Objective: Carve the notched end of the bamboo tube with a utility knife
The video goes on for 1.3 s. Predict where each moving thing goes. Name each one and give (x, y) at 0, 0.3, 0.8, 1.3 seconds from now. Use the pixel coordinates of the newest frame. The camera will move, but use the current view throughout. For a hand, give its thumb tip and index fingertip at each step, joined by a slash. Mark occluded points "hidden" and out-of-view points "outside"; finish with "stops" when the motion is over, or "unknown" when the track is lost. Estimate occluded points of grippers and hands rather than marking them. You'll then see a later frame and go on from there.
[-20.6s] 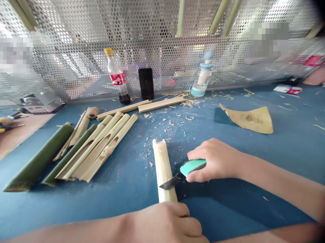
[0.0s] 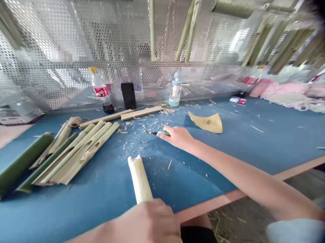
pale peeled bamboo tube: (143, 191) (149, 208) (146, 216) (133, 160)
teal and black utility knife: (162, 133) (161, 135) (160, 134) (171, 123)
left hand: outside (138, 174)/(146, 163) (128, 194)/(152, 178) (120, 170)/(123, 159)
right hand: (157, 135)/(165, 134) (159, 137)/(164, 134) (164, 139)/(164, 133) (171, 128)/(172, 123)

